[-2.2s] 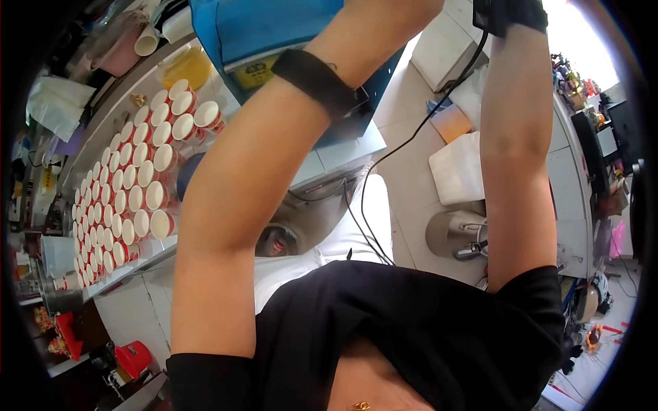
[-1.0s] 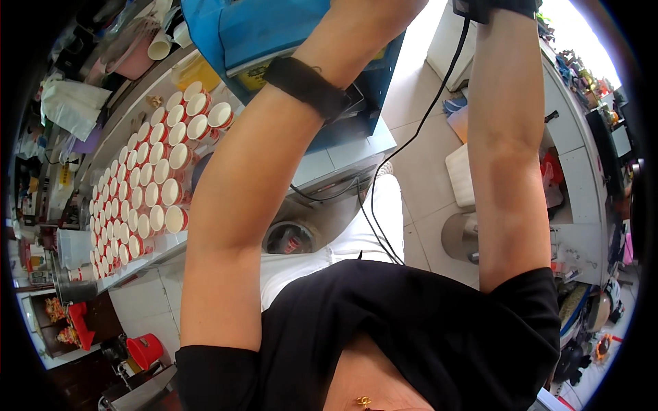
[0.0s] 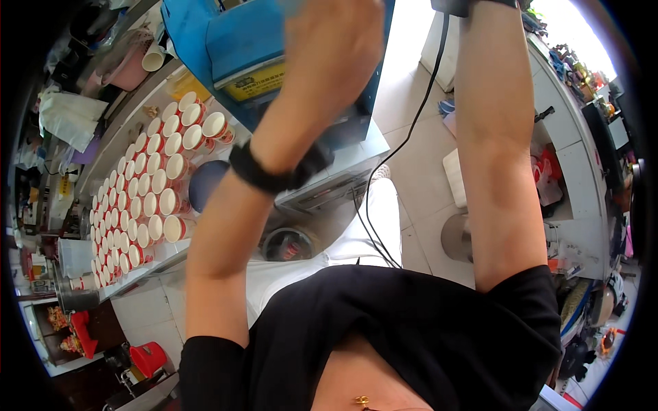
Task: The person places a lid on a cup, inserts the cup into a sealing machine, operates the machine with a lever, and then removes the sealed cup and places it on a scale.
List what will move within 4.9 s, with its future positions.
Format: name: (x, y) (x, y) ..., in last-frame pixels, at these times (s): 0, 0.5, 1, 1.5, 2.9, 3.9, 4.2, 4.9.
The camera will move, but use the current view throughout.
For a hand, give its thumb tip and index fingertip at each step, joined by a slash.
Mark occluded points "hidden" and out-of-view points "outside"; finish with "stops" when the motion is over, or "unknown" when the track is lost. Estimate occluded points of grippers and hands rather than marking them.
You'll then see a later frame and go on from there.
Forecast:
red paper cup with pink sealed lid: hidden hidden (306, 98) (324, 142) (325, 147) (255, 166) (222, 191) (284, 239)
sliding metal tray with cup ring: hidden (309, 110) (315, 113) (329, 165) (321, 164) stops
left hand: outside (302, 146)/(302, 137) (305, 155)/(312, 146) (322, 238)/(339, 218) (302, 167)/(322, 166) (308, 193)/(285, 153) (300, 194)/(262, 158) (335, 246)/(308, 178)

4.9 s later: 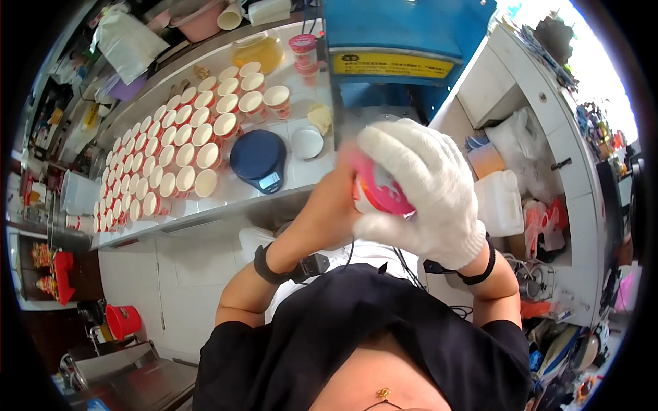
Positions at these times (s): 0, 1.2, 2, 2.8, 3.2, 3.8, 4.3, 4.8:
red paper cup with pink sealed lid: (378, 187) (295, 24) (299, 31) hidden hidden hidden hidden hidden
red and white paper cup: (278, 100) hidden (276, 97) (243, 145) stops
red and white paper cup: (209, 183) (209, 183) hidden hidden (208, 184) (213, 183) (220, 181) (217, 169)
left hand: (392, 220)/(385, 153) (312, 35)/(280, 26) (278, 108)/(270, 86) (240, 158)/(215, 126) (220, 176)/(190, 153) (227, 185)/(187, 175) (233, 188)/(188, 171) (230, 172)/(181, 158)
right hand: (366, 202)/(374, 146) (508, 168)/(459, 150) (497, 185)/(452, 171) (372, 228)/(350, 221) (326, 229)/(312, 220) (280, 204)/(276, 204) (225, 182)/(229, 171) (247, 166)/(243, 160)

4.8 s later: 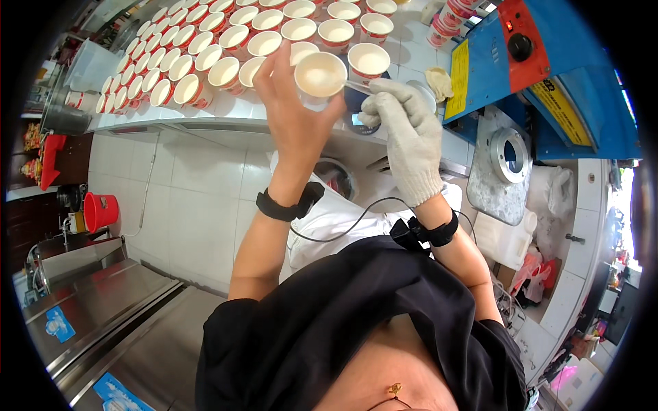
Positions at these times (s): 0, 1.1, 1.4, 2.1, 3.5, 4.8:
red and white paper cup: (320, 77) (327, 66) (324, 70) (324, 72) (321, 77) (320, 79)
small clear plastic spoon: (350, 84) (385, 56) (384, 55) (371, 65) (376, 54) hidden
right hand: (380, 98)/(371, 86) (398, 82)/(399, 67) (397, 83)/(398, 68) (383, 92)/(385, 84) (404, 92)/(395, 64) (411, 95)/(399, 72)

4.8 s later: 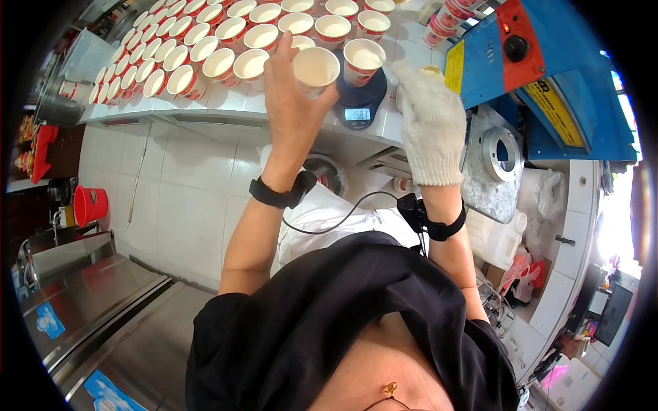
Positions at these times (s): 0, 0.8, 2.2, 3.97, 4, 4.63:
red and white paper cup: (363, 61) (363, 57) (420, 62) (515, 158) stops
red and white paper cup: (316, 70) (297, 84) stops
round pink foil lid: hidden hidden hidden (499, 124) (508, 137) (500, 158)
left hand: (333, 83)/(288, 33) (315, 92)/(269, 56) (433, 85)/(417, 9) (482, 142)/(478, 142) (492, 154)/(487, 153) (476, 190)/(494, 158)
right hand: (405, 91)/(394, 68) (340, 94)/(347, 73) (561, 230)/(563, 201) (525, 195)/(529, 171) (525, 191)/(528, 167) (510, 173)/(516, 161)

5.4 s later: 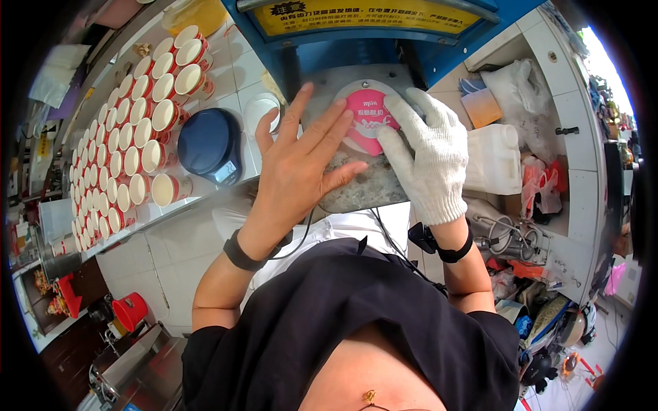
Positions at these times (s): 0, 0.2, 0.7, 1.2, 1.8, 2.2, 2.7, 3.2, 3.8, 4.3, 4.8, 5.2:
red and white paper cup: (368, 120) (368, 120) (368, 120) (368, 120) (368, 120) (368, 120) (368, 120) (368, 85) hidden hidden hidden hidden
round pink foil lid: (368, 120) (368, 121) (368, 120) (368, 118) (369, 119) (367, 119) (369, 119) (365, 85) hidden hidden hidden hidden
sliding metal tray with cup ring: (362, 146) (362, 146) (362, 146) (362, 146) (362, 146) (362, 146) (362, 146) (367, 111) (351, 70) (357, 72) stops
left hand: (359, 168)/(348, 115) (362, 167)/(347, 117) (344, 138)/(334, 108) (347, 139)/(355, 121) (337, 134)/(330, 103) (323, 139)/(315, 112) (349, 219)/(302, 128) (347, 180)/(262, 89) (324, 98)/(230, 45) (412, 121)/outside unknown
right hand: (387, 131)/(396, 103) (388, 130)/(397, 100) (390, 130)/(396, 100) (389, 130)/(395, 101) (389, 127)/(397, 101) (388, 128)/(396, 102) (403, 205)/(451, 122) (397, 165)/(443, 93) (383, 92)/(410, 50) (560, 30)/(555, 6) unknown

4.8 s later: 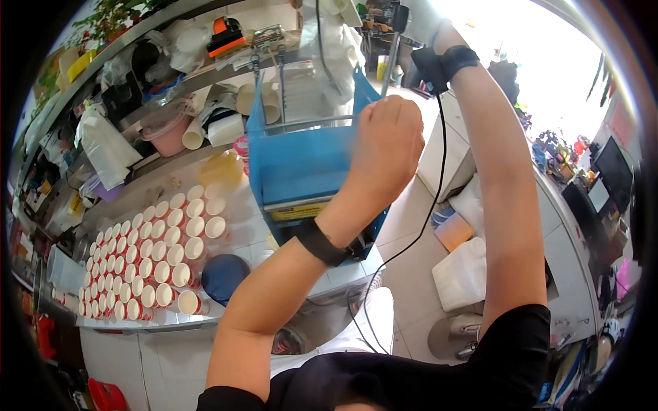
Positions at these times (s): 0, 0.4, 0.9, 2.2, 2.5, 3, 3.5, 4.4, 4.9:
red and white paper cup: hidden hidden hidden hidden hidden hidden hidden (320, 227) (330, 274)
round pink foil lid: hidden hidden hidden hidden hidden hidden hidden (320, 226) (330, 274)
sliding metal tray with cup ring: (328, 235) (328, 235) (328, 235) (328, 235) (328, 235) (328, 235) (328, 235) (324, 238) (339, 282)
metal lever with black handle: (395, 46) (392, 50) (425, 71) (422, 74) (420, 72) (417, 74) (418, 78) hidden hidden
left hand: (421, 128)/(417, 117) (411, 127)/(411, 123) (414, 124)/(416, 119) (409, 126)/(413, 119) (415, 149)/(411, 108) (325, 277)/(326, 267) (309, 253)/(315, 249) (289, 256)/(314, 263) (296, 291)/(333, 296)
right hand: (365, 2)/(362, 11) outside (455, 1)/(468, 31) outside/(468, 34) outside/(460, 28) outside/(464, 31) outside/(469, 35) (419, 58)/(401, 46) (345, 277)/(352, 227)

